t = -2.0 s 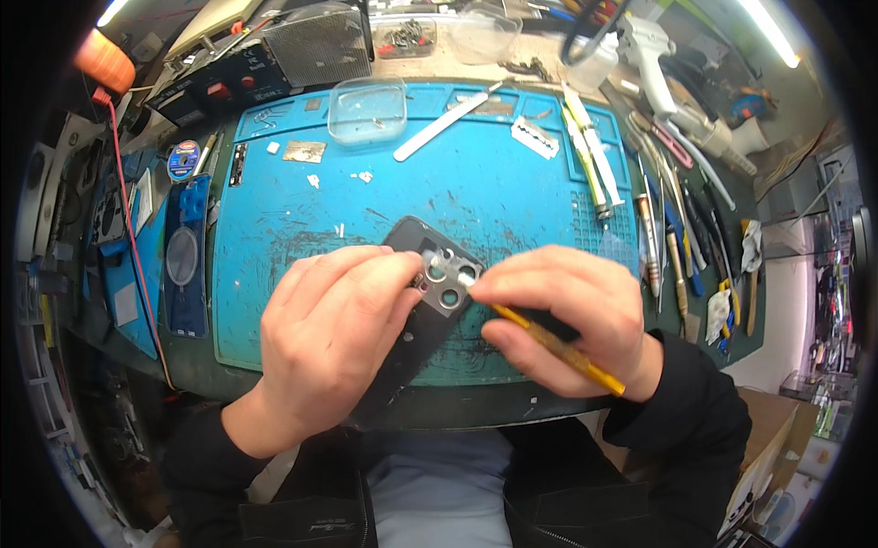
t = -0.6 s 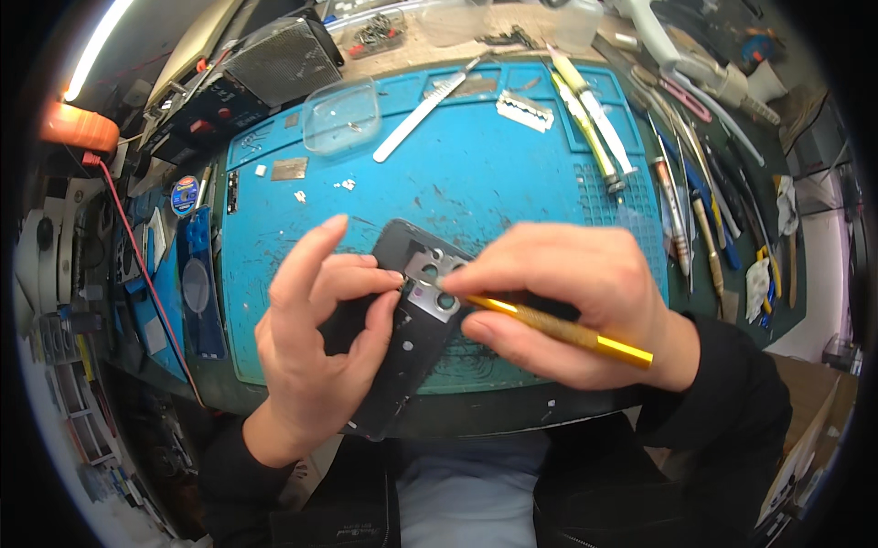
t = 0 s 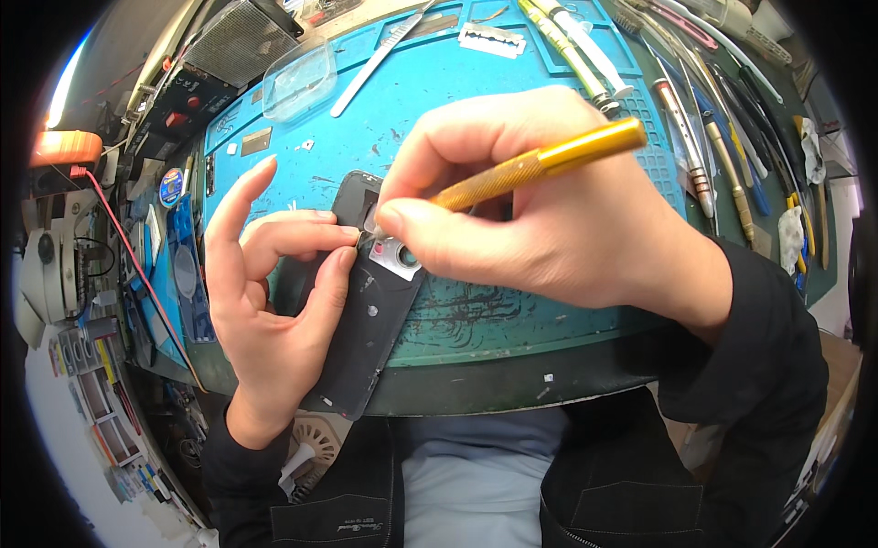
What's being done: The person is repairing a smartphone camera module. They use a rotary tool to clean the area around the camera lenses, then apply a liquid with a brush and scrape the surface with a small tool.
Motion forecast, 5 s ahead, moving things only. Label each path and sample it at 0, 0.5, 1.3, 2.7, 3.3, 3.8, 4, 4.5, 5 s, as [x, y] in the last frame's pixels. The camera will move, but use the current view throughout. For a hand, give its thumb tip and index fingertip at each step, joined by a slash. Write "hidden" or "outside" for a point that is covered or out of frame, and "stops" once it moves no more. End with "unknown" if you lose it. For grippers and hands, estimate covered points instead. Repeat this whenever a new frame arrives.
gold-handled craft knife: [505, 177] [496, 170] [499, 179] [484, 159] [487, 164] [487, 161] [485, 161] [482, 168] [487, 163]
right hand: [391, 231]/[404, 216] [388, 226]/[398, 211] [397, 233]/[399, 217] [390, 232]/[385, 218] stops

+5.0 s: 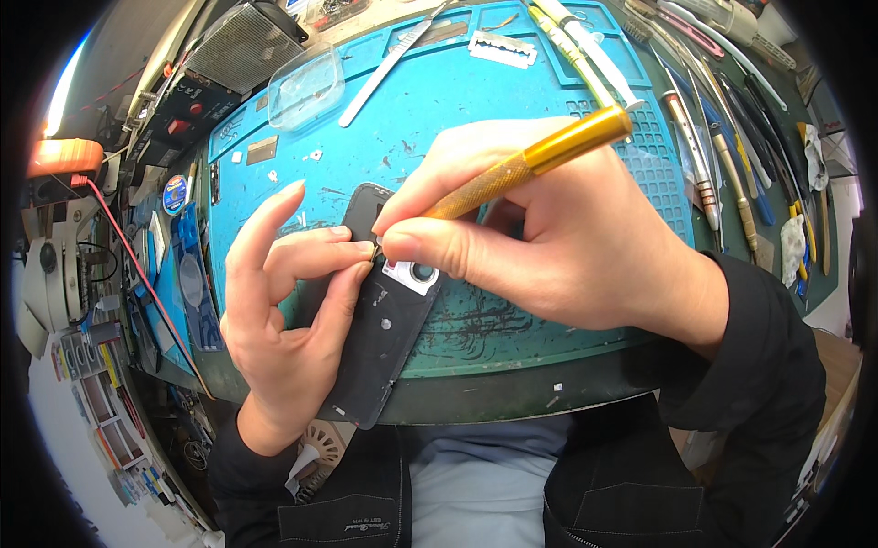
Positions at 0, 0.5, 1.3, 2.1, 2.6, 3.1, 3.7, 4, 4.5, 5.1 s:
gold-handled craft knife: [499, 178] [503, 188] [567, 175] [546, 281] [546, 276] [536, 265] [528, 239] [530, 233] stops
black phone back cover: [376, 308] [376, 308] [362, 312] [389, 304] [398, 281] [399, 278] [394, 274] stops
left hand: [358, 268]/[290, 180] [356, 264]/[290, 179] [306, 294]/[252, 227] [399, 405]/[353, 328] [418, 307]/[381, 286] [416, 319]/[375, 292] [420, 322]/[368, 298] stops
right hand: [404, 254]/[396, 230] [406, 256]/[397, 236] [578, 282]/[518, 197] [561, 285]/[493, 253] [558, 295]/[483, 259] [556, 293]/[475, 254] [566, 259]/[474, 237] [565, 253]/[475, 235] [559, 252]/[469, 238] [555, 256]/[471, 238]

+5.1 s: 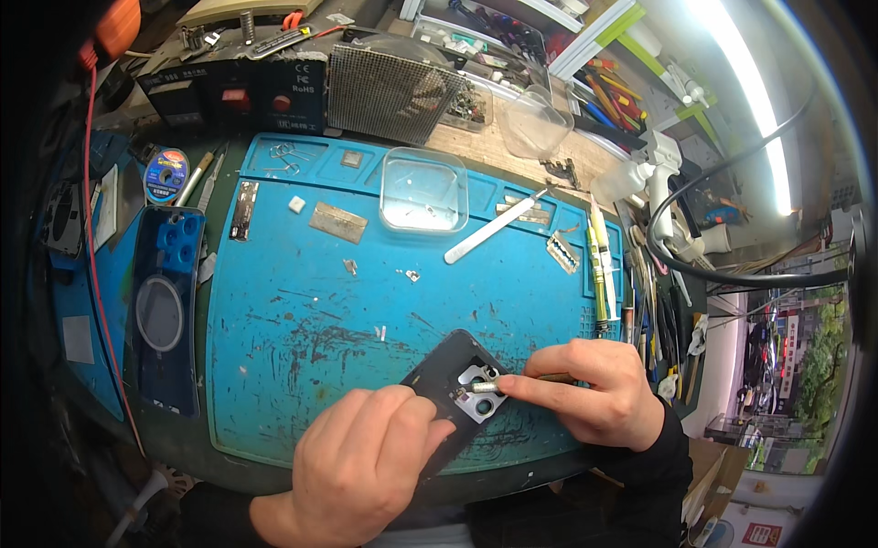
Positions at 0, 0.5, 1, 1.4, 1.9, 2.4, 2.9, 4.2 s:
gold-handled craft knife: [535, 381] [532, 387] [529, 389] [527, 388] [529, 376] [530, 377] [665, 306] [507, 453]
black phone back cover: [438, 395] [438, 396] [434, 398] [436, 399] [432, 414] [420, 418] stops
translucent needle-tip squeeze bottle: [621, 182] [621, 182] [621, 182] [621, 182] [621, 182] [621, 182] [613, 182] [371, 461]
left hand: [436, 429]/[426, 412] [438, 427]/[420, 410] [437, 424]/[410, 410] [433, 425]/[411, 408] [424, 431]/[406, 408] [331, 420]/[332, 368] [589, 202]/[608, 148] [339, 443]/[387, 429]
right hand: [543, 396]/[505, 380] [540, 402]/[503, 380] [535, 402]/[498, 387] [534, 403]/[495, 387] [534, 390]/[499, 377] [538, 382]/[516, 376] [665, 320]/[666, 300] [516, 460]/[510, 451]

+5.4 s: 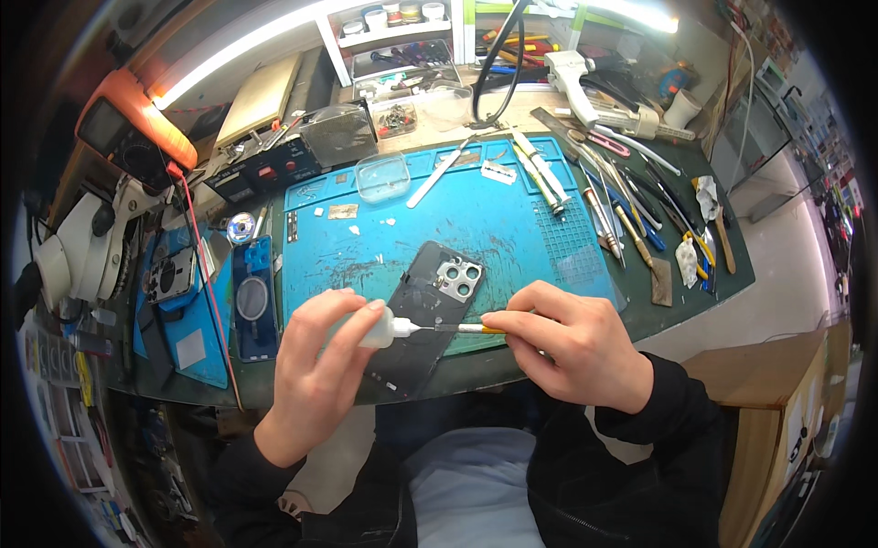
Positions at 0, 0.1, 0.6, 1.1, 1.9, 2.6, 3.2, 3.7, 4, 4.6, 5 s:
gold-handled craft knife: [502, 329] [506, 315] [494, 262] [507, 253] [512, 281] [516, 287] [510, 279] [506, 277] [506, 277] [501, 268] [504, 269]
black phone back cover: [425, 315] [425, 315] [425, 315] [430, 328] [421, 331] stops
translucent needle-tip squeeze bottle: [375, 327] [352, 321] [326, 303] [318, 295] stops
left hand: [367, 346]/[377, 302] [360, 340]/[349, 289] [342, 333]/[298, 275] [418, 410]/[411, 352] [410, 396]/[403, 357] [413, 400]/[410, 360] stops
right hand: [518, 337]/[495, 321] [522, 323]/[500, 307] [508, 266]/[482, 255] [528, 254]/[495, 246] [532, 284]/[499, 276] [537, 296]/[496, 280] [528, 282]/[494, 274] [520, 279]/[491, 273] [517, 280]/[489, 271] [511, 275]/[485, 266] [514, 272]/[489, 267]

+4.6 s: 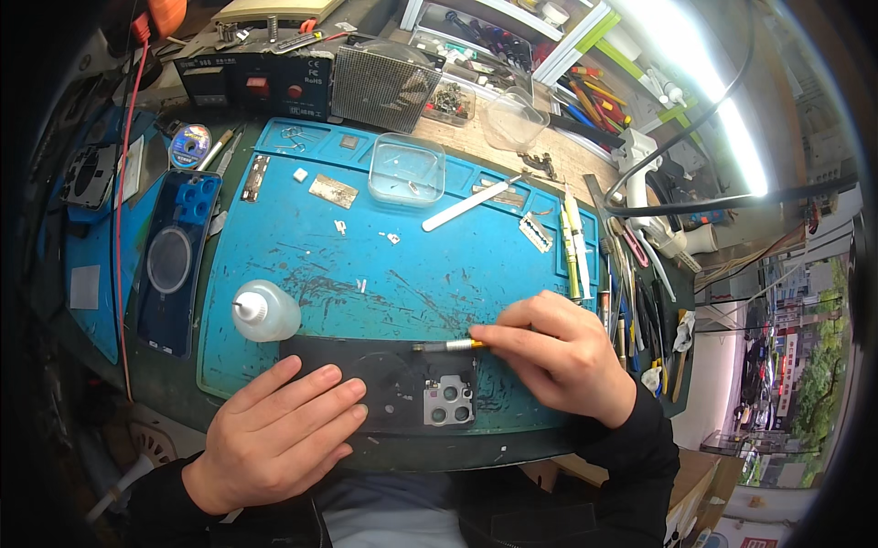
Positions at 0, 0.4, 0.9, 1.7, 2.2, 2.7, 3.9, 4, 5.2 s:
gold-handled craft knife: [494, 341] [497, 344] [489, 349] [495, 352] [492, 353] [497, 347] [507, 345] [506, 345] [521, 346]
black phone back cover: [381, 385] [381, 385] [380, 385] [380, 384] [379, 384] [380, 383] [387, 380] [386, 380] [405, 374]
right hand: [499, 350]/[481, 334] [503, 348]/[484, 337] [496, 353]/[473, 342] [504, 356]/[480, 346] [499, 359]/[476, 346] [512, 350]/[483, 337] [518, 347]/[499, 336] [517, 347]/[498, 336] [527, 352]/[521, 344]

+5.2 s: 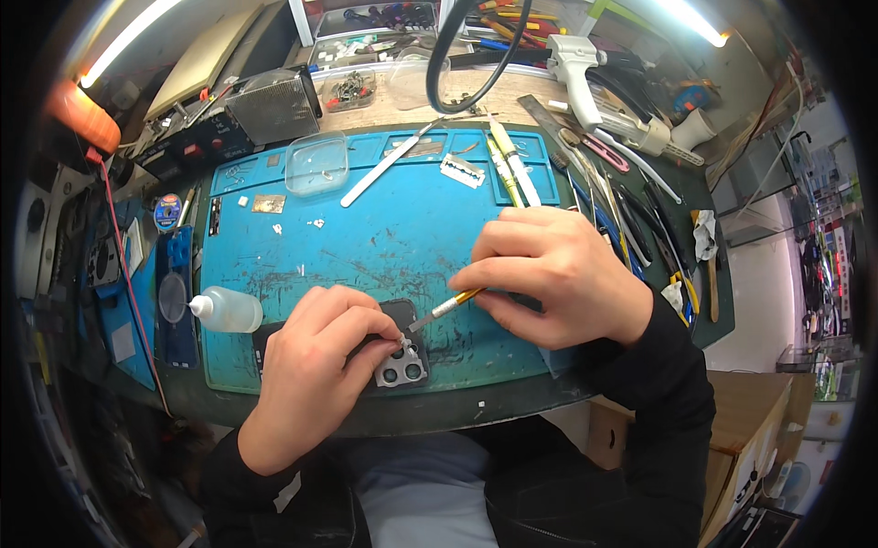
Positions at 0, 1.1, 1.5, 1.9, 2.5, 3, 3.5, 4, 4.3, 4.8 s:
gold-handled craft knife: [476, 290] [441, 308] [437, 310] [435, 312] [438, 314] [436, 319] [442, 322] stops
black phone back cover: [368, 342] [360, 356] [360, 353] [357, 351] [358, 351] [356, 352] [365, 353] [376, 358] stops
left hand: [389, 344]/[387, 335] [360, 330]/[368, 307] [360, 329]/[368, 304] [374, 354]/[371, 303] [356, 346]/[367, 304] [391, 361]/[360, 293] [372, 347]/[390, 305] [380, 330]/[390, 311] [374, 324]/[387, 305] [376, 324]/[386, 301]
right hand: [487, 296]/[471, 288] [452, 313]/[440, 305] [455, 314]/[445, 307] [445, 318]/[429, 305] [453, 318]/[441, 307] [458, 324]/[442, 310] [450, 327]/[428, 315] [454, 326]/[430, 312] [458, 322]/[434, 309] [459, 321]/[438, 313]

